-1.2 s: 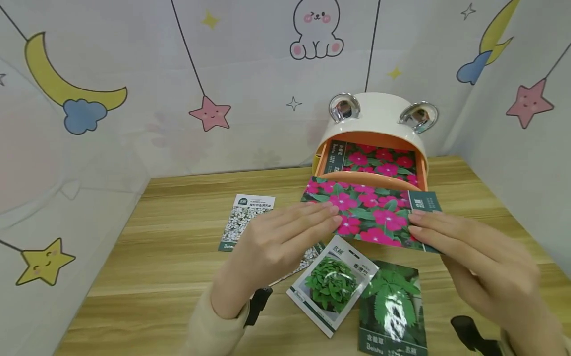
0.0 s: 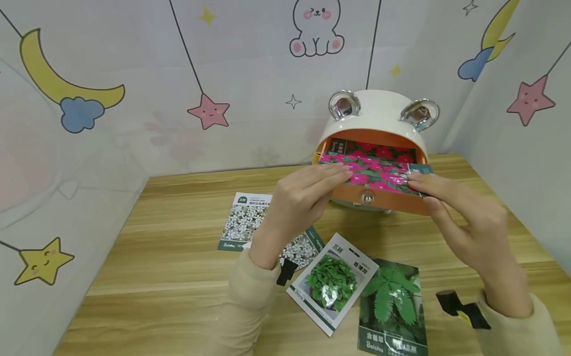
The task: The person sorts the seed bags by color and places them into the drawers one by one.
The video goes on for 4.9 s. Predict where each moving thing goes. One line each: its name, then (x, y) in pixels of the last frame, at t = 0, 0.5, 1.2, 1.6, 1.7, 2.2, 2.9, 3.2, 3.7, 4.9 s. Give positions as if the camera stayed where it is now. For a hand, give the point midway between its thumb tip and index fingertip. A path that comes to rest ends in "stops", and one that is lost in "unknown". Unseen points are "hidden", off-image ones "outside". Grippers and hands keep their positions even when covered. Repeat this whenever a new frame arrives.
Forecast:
pink flower seed bag: hidden (381, 168) (378, 163) (378, 161) (378, 161) (376, 161) (377, 157) stops
left hand: (336, 177) (336, 172) (339, 162) (338, 159) (337, 158) (336, 160) (328, 155) (329, 158) (347, 183) (370, 200)
right hand: (411, 193) (410, 183) (408, 174) (406, 171) (404, 171) (402, 174) (410, 179) (421, 173) (434, 161) (423, 152)

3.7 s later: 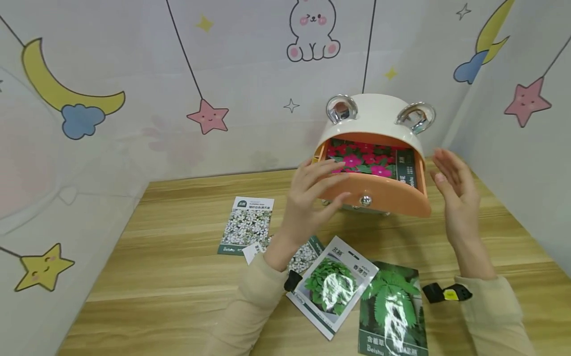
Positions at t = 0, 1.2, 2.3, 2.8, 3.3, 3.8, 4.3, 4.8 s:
orange drawer: (368, 193) (368, 192) (369, 182) (369, 174) (368, 165) (369, 160) (369, 158) (368, 156)
left hand: (344, 185) (368, 202) (368, 190) (367, 181) (368, 173) (369, 169) (369, 165) (370, 162)
right hand: (430, 162) (420, 154) stops

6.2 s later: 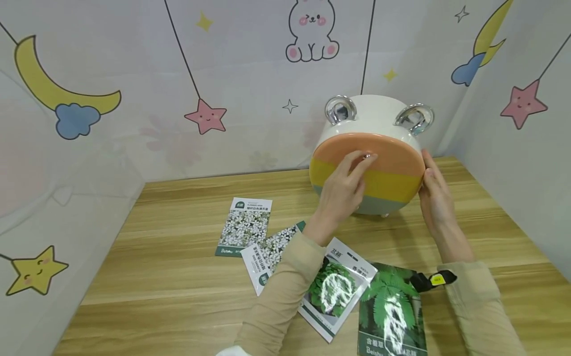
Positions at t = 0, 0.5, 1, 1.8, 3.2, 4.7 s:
yellow drawer: (369, 184) (369, 184) (369, 184) (370, 182) (367, 188) (367, 200)
left hand: (363, 165) (353, 174) (354, 186) (357, 184) (356, 191) (353, 213)

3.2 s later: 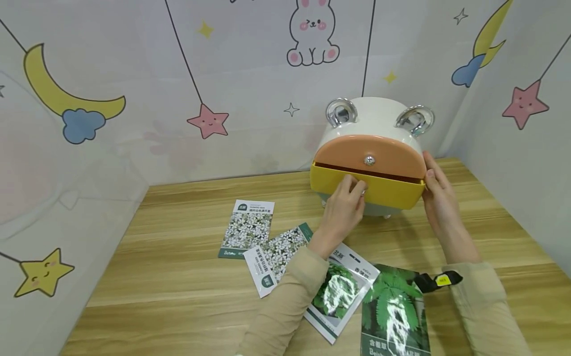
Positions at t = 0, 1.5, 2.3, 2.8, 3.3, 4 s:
yellow drawer: (367, 189) (367, 201) (367, 207) stops
left hand: (357, 192) (355, 214) (352, 223) (352, 225) stops

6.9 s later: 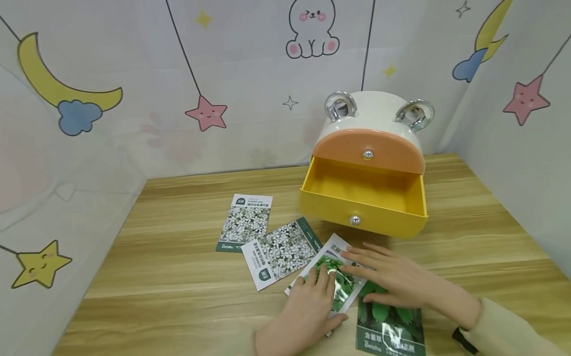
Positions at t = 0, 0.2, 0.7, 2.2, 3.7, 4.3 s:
white seed bag with green herb picture: (333, 281) (333, 281) (331, 280) (328, 277) (338, 273) (346, 270)
white flower seed bag: (282, 253) (282, 253) (282, 253) (286, 250) (302, 254) (302, 254)
left hand: (334, 291) (333, 291) (332, 296) (330, 289) (324, 281) (319, 279)
right hand: (346, 282) (344, 281) (342, 279) (346, 283) (364, 273) (380, 274)

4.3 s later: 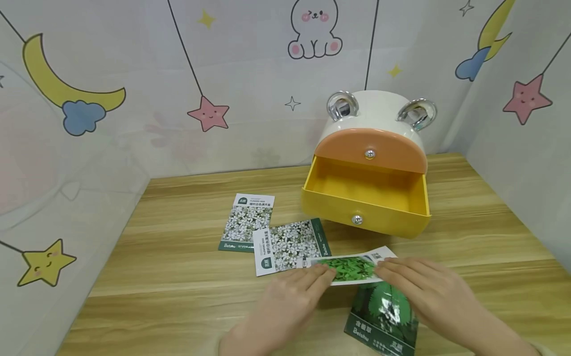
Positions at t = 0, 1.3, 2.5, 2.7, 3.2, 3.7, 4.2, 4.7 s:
white seed bag with green herb picture: (348, 268) (359, 240) (365, 199) (365, 197) (366, 191) (365, 192) (366, 190) (366, 187)
left hand: (321, 279) (322, 241) (329, 200) (332, 197) (331, 191) (331, 188) (333, 185) (337, 181)
right hand: (382, 273) (404, 252) (407, 211) (405, 207) (396, 197) (389, 196) stops

